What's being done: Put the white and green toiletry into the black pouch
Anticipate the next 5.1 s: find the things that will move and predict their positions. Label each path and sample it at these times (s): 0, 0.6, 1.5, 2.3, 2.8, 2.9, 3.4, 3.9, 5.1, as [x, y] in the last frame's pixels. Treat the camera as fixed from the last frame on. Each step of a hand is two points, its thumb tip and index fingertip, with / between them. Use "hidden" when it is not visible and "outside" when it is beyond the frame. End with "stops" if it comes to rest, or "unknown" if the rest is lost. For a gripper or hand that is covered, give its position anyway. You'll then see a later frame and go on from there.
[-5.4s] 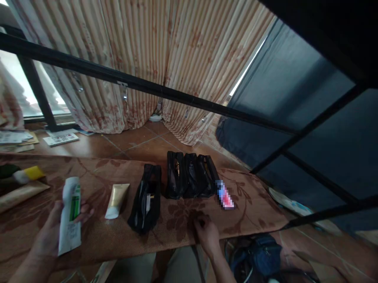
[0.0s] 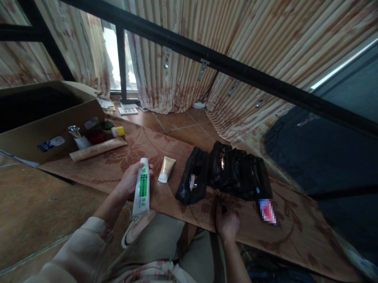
white and green toothpaste tube: [142, 186] [141, 186] [142, 187] [142, 187] [142, 188] [142, 188] [142, 187] [142, 187] [145, 178]
left hand: [145, 165]/[151, 161] [148, 166]/[150, 161] [148, 167]/[150, 161] [148, 167]/[148, 162] [148, 168]/[149, 163] [148, 169]/[148, 163] [149, 168]/[148, 162] [149, 171]/[148, 161] [137, 170]/[137, 154]

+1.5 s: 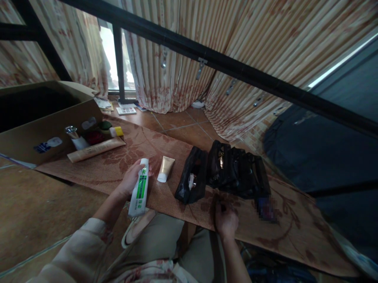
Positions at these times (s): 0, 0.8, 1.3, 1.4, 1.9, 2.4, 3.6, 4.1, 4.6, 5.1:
white and green toothpaste tube: [141, 187] [141, 187] [141, 188] [141, 188] [141, 188] [141, 187] [144, 178] [149, 175] [148, 175] [152, 172]
left hand: [146, 167]/[148, 161] [146, 167]/[147, 162] [147, 168]/[147, 163] [147, 169]/[146, 163] [148, 168]/[147, 162] [147, 171]/[147, 161] [136, 170]/[135, 154] [145, 170]/[143, 155] [143, 170]/[145, 158] [151, 167]/[149, 160]

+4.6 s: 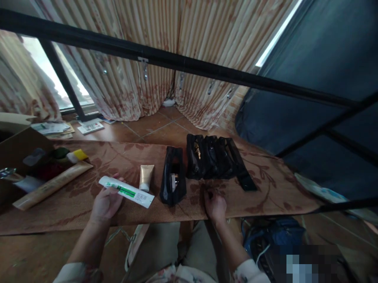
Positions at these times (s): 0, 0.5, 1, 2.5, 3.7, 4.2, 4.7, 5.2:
white and green toothpaste tube: [126, 192] [130, 188] [139, 187] [123, 188] [125, 189] [125, 188] [122, 189] [128, 188]
left hand: [119, 189]/[118, 176] [127, 184]/[124, 177] [141, 187]/[137, 181] [116, 181]/[128, 177] [123, 182]/[130, 179] [122, 181]/[126, 180] [119, 181]/[122, 184] [123, 185]/[123, 186]

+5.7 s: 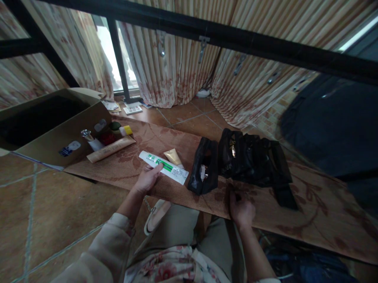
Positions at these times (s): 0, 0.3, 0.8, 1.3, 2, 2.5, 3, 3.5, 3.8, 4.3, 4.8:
left hand: [163, 165]/[161, 167] [164, 166]/[162, 166] [164, 166]/[163, 166] [164, 166]/[163, 165] [165, 167]/[166, 163] [165, 167]/[166, 163] [165, 168]/[166, 163] [166, 170]/[167, 163] [166, 170]/[167, 164] [170, 174]/[168, 163] [173, 175]/[172, 170]

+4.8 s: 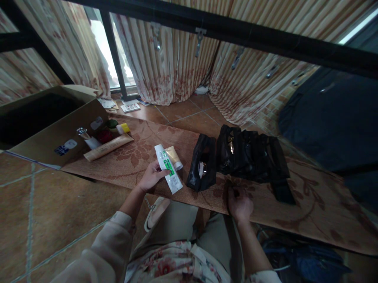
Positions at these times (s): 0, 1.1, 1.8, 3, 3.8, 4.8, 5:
left hand: [171, 172]/[170, 167] [168, 165]/[169, 166] stops

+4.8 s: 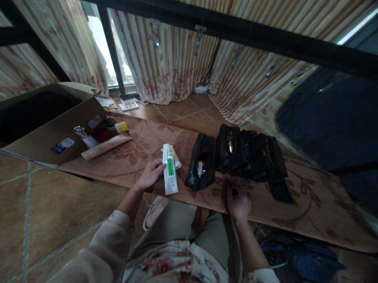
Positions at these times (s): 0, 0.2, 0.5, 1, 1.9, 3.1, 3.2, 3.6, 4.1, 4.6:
white and green toothpaste tube: [169, 168] [169, 168] [166, 166] [153, 165] [153, 168] [155, 170] stops
left hand: [168, 166]/[169, 166] [168, 166]/[169, 166] [164, 164]/[165, 163] [148, 154]/[157, 152] [148, 153]/[154, 150] [154, 154]/[159, 153] [158, 157]/[159, 154] [163, 162]/[160, 154] stops

